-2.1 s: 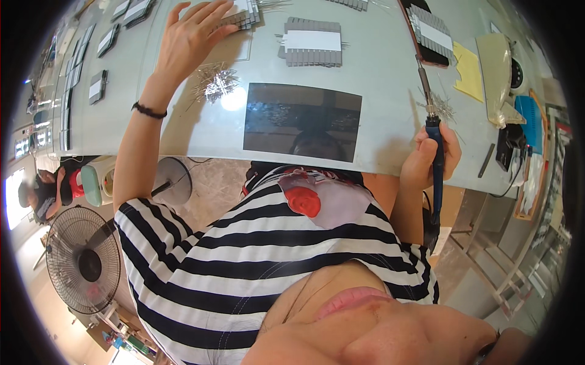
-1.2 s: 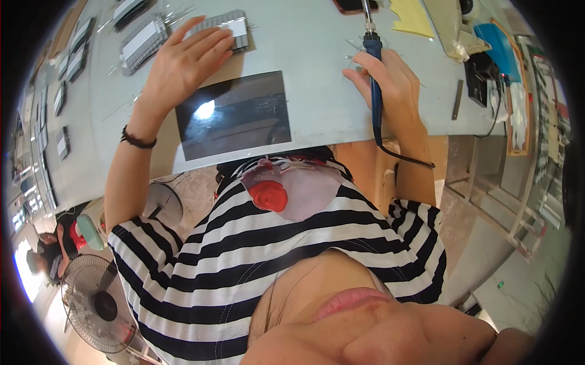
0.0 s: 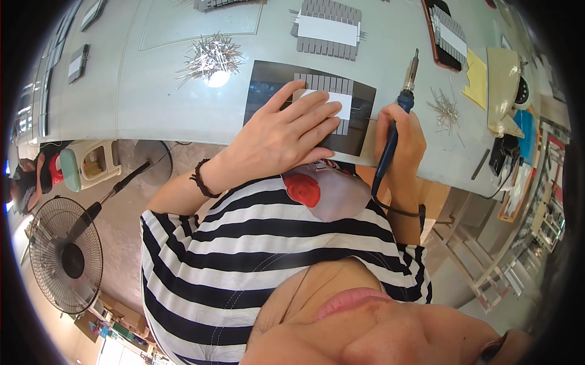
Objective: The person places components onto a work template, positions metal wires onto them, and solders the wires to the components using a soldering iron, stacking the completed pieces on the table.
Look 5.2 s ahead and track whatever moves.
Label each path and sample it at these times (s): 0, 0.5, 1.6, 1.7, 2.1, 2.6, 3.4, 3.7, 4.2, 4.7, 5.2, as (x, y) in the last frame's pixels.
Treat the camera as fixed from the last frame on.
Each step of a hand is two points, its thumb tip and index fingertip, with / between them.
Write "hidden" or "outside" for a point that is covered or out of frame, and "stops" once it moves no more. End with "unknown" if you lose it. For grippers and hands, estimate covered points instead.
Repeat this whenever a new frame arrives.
blue-handled soldering iron: (405, 102) (411, 102) (427, 124) (430, 131) (428, 142) (416, 138) (413, 138) (412, 139) (430, 145) (425, 142) (420, 141)
left hand: (325, 154)/(334, 121) (327, 146)/(334, 119) (324, 146)/(335, 123) (324, 147)/(335, 123) (324, 147)/(335, 123) (324, 147)/(336, 124) (324, 148)/(336, 125) (326, 149)/(336, 125) (316, 146)/(328, 123) (257, 99)/(256, 77) (282, 138)/(285, 99)
right hand: (382, 115)/(385, 109) (376, 119)/(391, 108) (437, 148)/(434, 117) (446, 147)/(440, 127) (433, 140)/(442, 141) (421, 135)/(431, 141) (416, 134)/(428, 141) (413, 134)/(426, 142) (437, 145)/(444, 145) (433, 142)/(440, 141) (429, 142)/(434, 141)

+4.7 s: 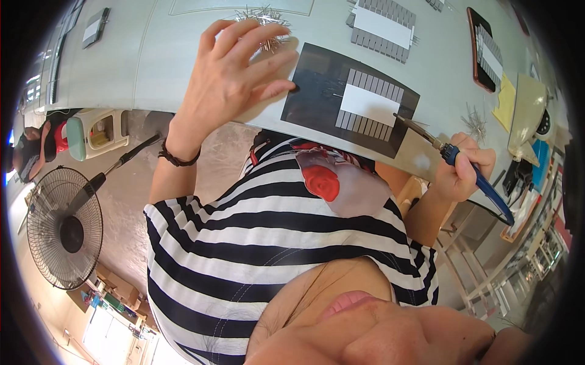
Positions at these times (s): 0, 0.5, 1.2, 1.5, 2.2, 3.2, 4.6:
blue-handled soldering iron: (452, 154) (447, 153) (436, 150) (435, 151) (425, 144) (417, 136) (404, 123)
thin metal wire: hidden (322, 104) (329, 102) (331, 102) (321, 91) (325, 92) (328, 92)
left hand: (288, 83)/(290, 59) (309, 127)/(319, 87) (296, 112)/(314, 92) (303, 123)/(318, 94) (326, 138)/(319, 91) (329, 134)/(327, 91) (329, 136)/(319, 86)
right hand: (459, 156)/(465, 156) (456, 155)/(461, 155) (441, 151)/(452, 149) (444, 153)/(451, 149) (436, 146)/(443, 145) (424, 135)/(433, 137) (406, 117)/(419, 125)

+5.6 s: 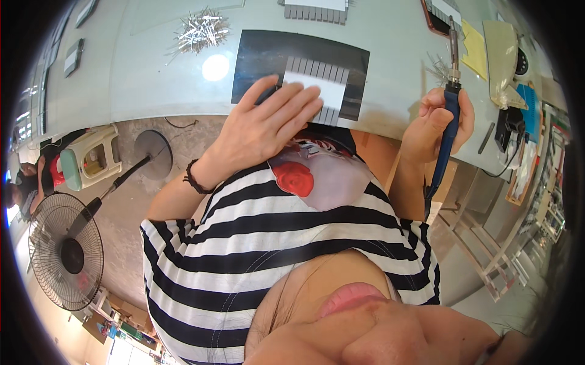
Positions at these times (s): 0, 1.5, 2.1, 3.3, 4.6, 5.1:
blue-handled soldering iron: (452, 97) (448, 111) (447, 106) (441, 76) (443, 99) (427, 107)
gray cell strip assembly with white label: (314, 89) outside hidden hidden hidden hidden
gray cell strip assembly with white label: (315, 3) (315, 3) (319, 0) (312, 73) stops
thin metal wire: hidden hidden hidden (424, 83) (366, 81) (366, 81)
left hand: (297, 128)/(315, 98) outside (303, 30)/outside (312, 128)/(317, 91) (331, 136)/(333, 92) (322, 136)/(325, 95)
right hand: (441, 114)/(461, 90) (424, 124)/(427, 111) (427, 130)/(428, 105) (416, 79)/(425, 76) (454, 123)/(460, 91) (432, 104)/(438, 102)

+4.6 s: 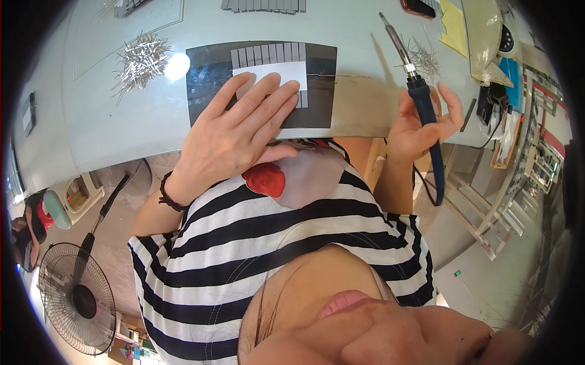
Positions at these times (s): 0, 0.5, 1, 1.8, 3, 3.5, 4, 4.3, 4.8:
blue-handled soldering iron: (419, 91) (399, 99) (384, 96) (378, 93) (408, 88) (401, 85) (335, 82) (337, 79) (333, 89)
thin metal wire: (335, 76) (335, 76) (335, 76) (335, 76) (334, 80) (347, 90) hidden hidden hidden
left hand: (292, 146)/(286, 97) (282, 147)/(277, 102) (280, 148)/(274, 103) (277, 149)/(271, 106) (278, 150)/(274, 114) (199, 90)/(187, 67) (226, 126)/(217, 91) (223, 129)/(214, 88) (228, 131)/(221, 80)
right hand: (433, 123)/(438, 77) (404, 95)/(412, 92) (388, 87)/(403, 97) (383, 85)/(397, 95) (418, 71)/(426, 89) (398, 75)/(404, 83) (326, 89)/(358, 76) (325, 95)/(356, 74) (318, 91)/(348, 86)

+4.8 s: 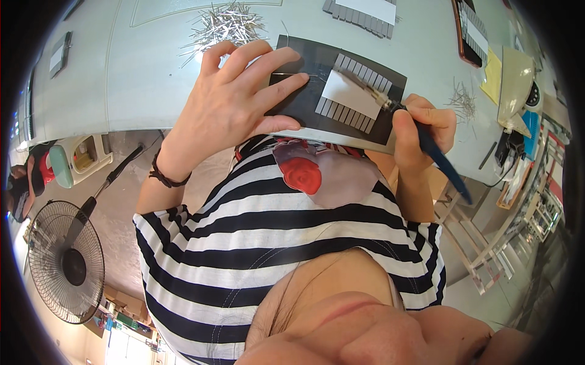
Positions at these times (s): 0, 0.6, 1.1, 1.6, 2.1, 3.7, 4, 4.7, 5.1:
blue-handled soldering iron: (399, 112) (397, 110) (393, 109) (389, 108) (384, 107) (393, 105) (392, 104) (401, 106) (399, 107)
thin metal wire: (292, 75) (299, 73) stops
left hand: (294, 124)/(299, 75) (290, 119)/(304, 79) (294, 120)/(307, 80) stops
right hand: (386, 111)/(412, 114) (394, 101)/(413, 115) (390, 102)/(408, 111) (387, 102)/(405, 110) (380, 99)/(400, 112) (393, 91)/(413, 107) (393, 91)/(412, 108) (403, 93)/(421, 110) (400, 94)/(419, 111)

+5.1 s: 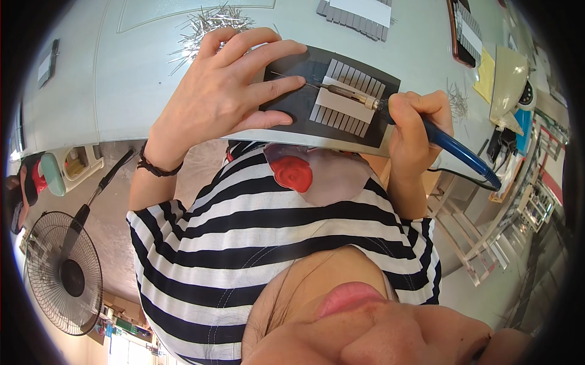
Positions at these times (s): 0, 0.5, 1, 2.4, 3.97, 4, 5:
blue-handled soldering iron: (388, 109) (379, 109) (378, 109) (378, 107) (388, 108) (390, 109) (426, 95)
gray cell strip assembly with white label: (347, 99) (347, 99) (347, 99) (347, 99) (347, 99) (347, 99) (308, 94)
thin metal wire: (290, 78) (289, 79) (288, 80) hidden (296, 82) (296, 82) (258, 89)
right hand: (389, 95)/(408, 113) (381, 95)/(400, 112) (380, 96)/(398, 112) (379, 95)/(398, 110) (385, 101)/(405, 113) (389, 101)/(409, 113) (391, 101)/(415, 92)

